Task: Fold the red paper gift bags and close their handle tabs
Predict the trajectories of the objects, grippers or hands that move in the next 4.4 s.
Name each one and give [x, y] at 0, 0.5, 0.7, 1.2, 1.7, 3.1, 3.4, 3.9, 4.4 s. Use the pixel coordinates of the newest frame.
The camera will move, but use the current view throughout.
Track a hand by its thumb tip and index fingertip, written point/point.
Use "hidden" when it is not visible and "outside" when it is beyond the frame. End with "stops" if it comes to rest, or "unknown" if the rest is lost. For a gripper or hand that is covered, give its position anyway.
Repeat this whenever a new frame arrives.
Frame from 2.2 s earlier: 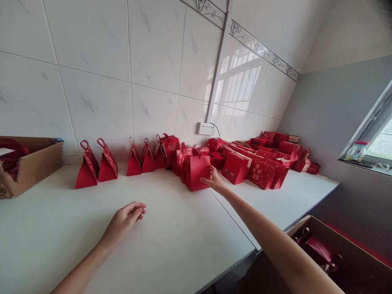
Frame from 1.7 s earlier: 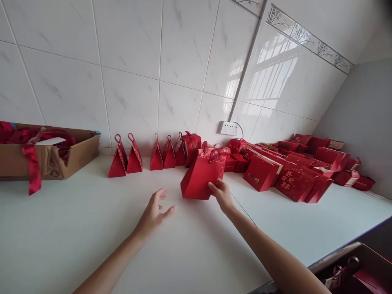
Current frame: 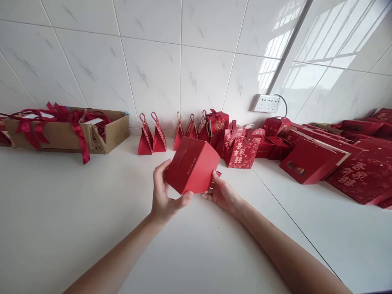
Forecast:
plain red paper gift bag: [193, 167] [204, 164] [209, 168] [205, 176] [202, 175] [211, 176] [216, 187] [215, 179] [206, 177]
left hand: [193, 189]/[171, 159] [191, 179]/[182, 161] [196, 185]/[192, 166] [193, 188]/[182, 157] [177, 168]/[182, 155] [197, 198]/[193, 165] [204, 207]/[201, 171] [197, 198]/[193, 165] [195, 193]/[184, 157]
right hand: [210, 168]/[204, 175] [223, 163]/[221, 171] [234, 160]/[230, 167] [237, 167]/[231, 165] [226, 165]/[231, 181] [231, 161]/[228, 166] [234, 160]/[232, 166] [239, 161]/[238, 162] [235, 163]/[232, 162]

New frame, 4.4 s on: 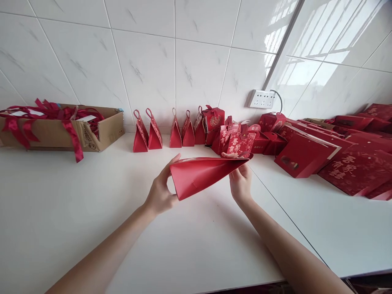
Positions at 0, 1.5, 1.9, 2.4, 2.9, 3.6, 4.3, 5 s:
left hand: [190, 189]/[179, 154] [186, 191]/[182, 160] [186, 192]/[185, 164] [182, 169]/[195, 177] [183, 169]/[193, 181] [194, 190]/[188, 162] [195, 191]/[187, 162] [191, 192]/[186, 165]
right hand: [230, 160]/[227, 159] [232, 158]/[228, 156] [233, 158]/[230, 158] [241, 157]/[236, 147] [238, 157]/[235, 150] [234, 159]/[231, 154] [235, 161]/[231, 155] [234, 159]/[229, 156]

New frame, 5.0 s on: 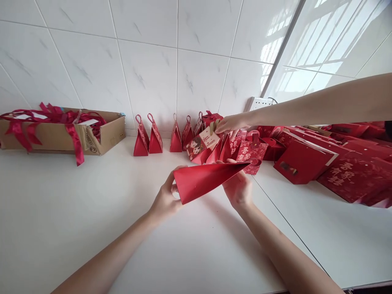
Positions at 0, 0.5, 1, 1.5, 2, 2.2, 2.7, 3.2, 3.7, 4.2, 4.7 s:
plain red paper gift bag: [205, 180] [203, 174] [206, 169] [207, 170] [206, 170] [204, 170] [204, 172] [200, 173] [203, 177] [202, 170] [200, 170]
left hand: [192, 197]/[187, 169] [192, 195]/[187, 176] [191, 188]/[187, 188] [193, 189]/[188, 187] [189, 185]/[187, 187] [189, 187]/[185, 189] [189, 195]/[183, 199] [183, 194]/[182, 193] [191, 199]/[189, 193] [191, 190]/[181, 171] [187, 182]/[181, 173]
right hand: [235, 164]/[230, 161] [236, 162]/[229, 163] [232, 162]/[223, 160] [232, 162]/[222, 160] [230, 163]/[219, 169] [229, 164]/[219, 169] [229, 168]/[223, 167] [228, 177]/[223, 176] [229, 181]/[226, 173] [219, 168]/[213, 168] [219, 167]/[211, 169]

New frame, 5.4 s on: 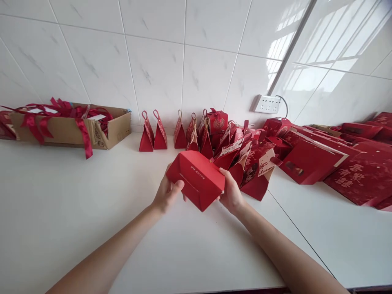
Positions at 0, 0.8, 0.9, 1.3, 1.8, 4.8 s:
plain red paper gift bag: [197, 178] [197, 176] [202, 171] [208, 175] [289, 235] hidden
left hand: [185, 180]/[187, 169] [180, 177]/[186, 162] [178, 171]/[183, 160] [195, 193]/[194, 179] [205, 208]/[205, 210] [203, 202]/[201, 210]
right hand: [217, 169]/[215, 181] [215, 177]/[204, 183] [215, 179]/[207, 176] [218, 185]/[219, 178] [313, 262]/[300, 253] unknown

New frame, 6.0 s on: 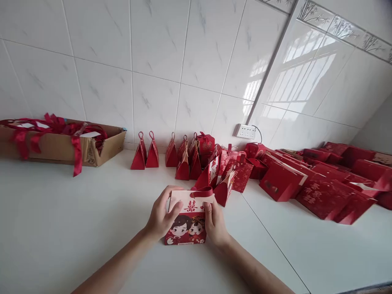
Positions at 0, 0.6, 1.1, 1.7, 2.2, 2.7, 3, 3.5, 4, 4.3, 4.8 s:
red gift bag with cartoon couple print: [189, 218] [197, 224] [195, 223] [195, 224] stops
left hand: [182, 198]/[181, 193] [188, 201]/[187, 205] [187, 206]/[189, 201] [188, 204]/[200, 201] [189, 204]/[198, 205] [186, 204]/[198, 201] [186, 204]/[199, 201] [186, 203]/[197, 201] [187, 204]/[199, 201] [186, 203]/[197, 202] [189, 208]/[193, 194]
right hand: [206, 199]/[198, 203] [211, 187]/[212, 185] [199, 201]/[205, 204] [202, 205]/[204, 205] [200, 206]/[203, 207] [200, 206]/[202, 207] [201, 205]/[202, 206] [200, 206]/[202, 204] [200, 207]/[202, 205] [200, 206]/[204, 205] [200, 210]/[204, 205]

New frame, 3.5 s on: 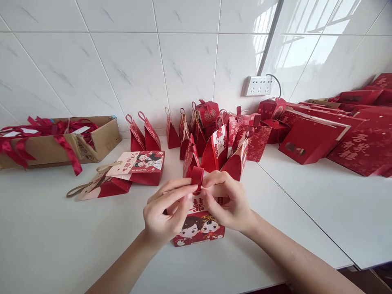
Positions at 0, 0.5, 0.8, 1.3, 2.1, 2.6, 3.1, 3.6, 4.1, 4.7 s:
red gift bag with cartoon couple print: [198, 219] [199, 219] [199, 219] [199, 219] [199, 219] [198, 219] [198, 219] [202, 216] [197, 201] [208, 159]
left hand: [187, 191]/[199, 188] [188, 191]/[201, 188] [187, 191]/[199, 189] [191, 196]/[191, 181] [193, 195]/[192, 189] [192, 194]/[190, 185] [193, 193]/[191, 188] [193, 194]/[187, 192] [193, 182]/[181, 164] [203, 192]/[191, 165]
right hand: [205, 192]/[205, 192] [204, 192]/[206, 191] [204, 192]/[208, 191] [205, 197]/[207, 193] [204, 195]/[211, 192] [205, 194]/[209, 190] [205, 194]/[209, 190] [205, 194]/[206, 182] [206, 190]/[213, 177] [223, 154]/[219, 150]

